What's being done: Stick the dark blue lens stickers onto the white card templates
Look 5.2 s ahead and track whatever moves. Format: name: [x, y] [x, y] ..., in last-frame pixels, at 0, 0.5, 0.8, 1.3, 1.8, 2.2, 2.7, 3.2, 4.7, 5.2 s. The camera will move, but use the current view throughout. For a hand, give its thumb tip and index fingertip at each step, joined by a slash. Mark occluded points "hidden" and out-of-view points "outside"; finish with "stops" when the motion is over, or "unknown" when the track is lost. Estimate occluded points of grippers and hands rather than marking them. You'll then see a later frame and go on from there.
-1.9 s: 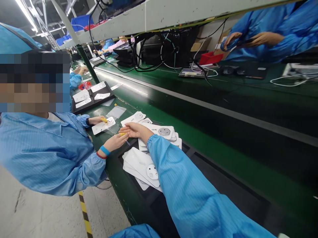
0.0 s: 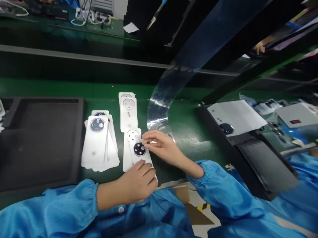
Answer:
left hand: [151, 185]/[151, 180] [157, 182]/[157, 178] [155, 183]/[157, 177] [156, 182]/[157, 176] [156, 184]/[158, 176] [156, 186]/[157, 174] [157, 187]/[158, 176] [158, 188]/[157, 176] [157, 186]/[158, 175] [156, 185]/[158, 175]
right hand: [146, 145]/[143, 139] [146, 151]/[142, 151] [147, 151]/[141, 151] [147, 148]/[148, 144] [150, 147]/[149, 144] [146, 155]/[145, 154] [149, 149]/[148, 151] [150, 150]/[144, 151] [151, 145]/[148, 143] [150, 144]/[148, 143]

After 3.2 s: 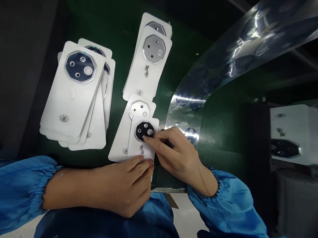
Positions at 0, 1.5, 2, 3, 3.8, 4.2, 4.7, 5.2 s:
left hand: [147, 195]/[151, 178] [145, 191]/[152, 177] [144, 190]/[153, 177] [147, 193]/[152, 177] [148, 191]/[150, 178] [148, 188]/[150, 177] [147, 189]/[150, 178] [143, 185]/[151, 178]
right hand: [155, 141]/[145, 139] [161, 134]/[157, 131] [161, 133]/[157, 130] [153, 136]/[148, 137] [148, 137]/[142, 140] [151, 147]/[140, 137] [159, 139]/[147, 136] [150, 133]/[151, 135]

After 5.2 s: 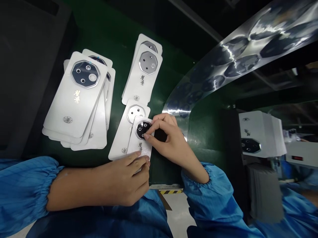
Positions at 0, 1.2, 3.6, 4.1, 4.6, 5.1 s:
dark blue lens sticker: hidden hidden hidden hidden [220, 152] [144, 137]
long clear film strip of lens stickers: [216, 69] [216, 69] [267, 47] [242, 51] [235, 50] [227, 87]
left hand: [142, 182]/[148, 175] [139, 186]/[148, 176] [148, 191]/[171, 177] [156, 160]/[166, 134] [165, 167]/[162, 131] [155, 139]/[148, 137]
right hand: [147, 134]/[148, 136] [145, 135]/[149, 135] [239, 208]/[228, 190] [171, 145]/[166, 136] [220, 150]/[219, 144] [166, 138]/[158, 115]

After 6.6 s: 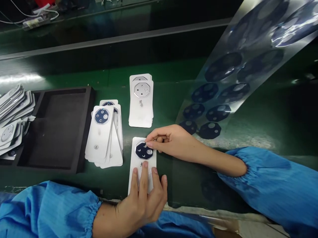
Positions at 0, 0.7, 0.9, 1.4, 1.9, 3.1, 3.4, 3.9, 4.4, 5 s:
long clear film strip of lens stickers: [221, 86] [221, 86] [221, 86] [221, 86] [221, 86] outside [264, 18] [196, 49] [186, 73] [197, 71]
left hand: [159, 190]/[166, 176] [158, 190]/[166, 177] [158, 190]/[166, 177] [158, 190]/[166, 177] [159, 191]/[165, 178] [177, 237]/[184, 209] [179, 200]/[191, 175] [174, 197]/[184, 167] [168, 176]/[173, 153] [170, 176]/[173, 153]
right hand: [147, 144]/[145, 145] [146, 143]/[144, 145] [146, 143]/[144, 145] [146, 145]/[147, 147] [139, 142]/[139, 138] [194, 128]/[181, 118] [167, 139]/[170, 109] [171, 141]/[165, 122] [195, 179]/[176, 149] [216, 190]/[202, 193]

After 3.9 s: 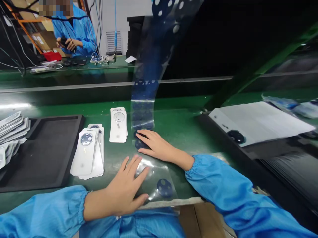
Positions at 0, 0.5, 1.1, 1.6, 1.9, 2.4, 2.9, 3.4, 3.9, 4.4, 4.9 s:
white phone-back card: [118, 126] [118, 126] [118, 126] [120, 138] [133, 171] [132, 180] [125, 177] [125, 174] stops
dark blue lens sticker: hidden hidden hidden [143, 150] [143, 145] [128, 155] [126, 167] [127, 165] stops
long clear film strip of lens stickers: [144, 99] [141, 110] [144, 109] [136, 114] stops
left hand: [145, 196]/[149, 169] [140, 179]/[141, 159] [141, 178]/[142, 160] [140, 176]/[131, 151] [147, 214]/[142, 184] [142, 217]/[135, 182] [129, 197]/[131, 183] [131, 192]/[132, 182] stops
right hand: [139, 151]/[136, 138] [152, 173]/[140, 154] [161, 176]/[152, 178] [144, 147]/[142, 143] [140, 143]/[140, 139] [130, 151]/[136, 156] [128, 162]/[125, 158] [131, 161]/[131, 164] stops

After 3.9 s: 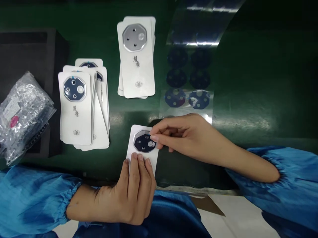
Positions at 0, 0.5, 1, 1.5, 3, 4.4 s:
white phone-back card: [142, 159] [142, 157] [142, 157] [142, 157] [136, 194] hidden
dark blue lens sticker: [145, 143] [145, 143] [145, 143] [145, 143] [139, 158] hidden
silvery plastic bag of parts: [22, 118] [22, 118] [22, 118] [22, 118] [22, 118] [35, 123]
left hand: [145, 173]/[150, 164] [143, 172]/[150, 164] [144, 171]/[150, 165] [143, 172]/[150, 165] [129, 209]/[140, 197] [9, 113]/[29, 122]
right hand: [152, 139]/[152, 142] [153, 137]/[152, 143] [153, 138]/[153, 142] [153, 137]/[151, 142] [144, 153]/[146, 113] [141, 141]/[137, 124]

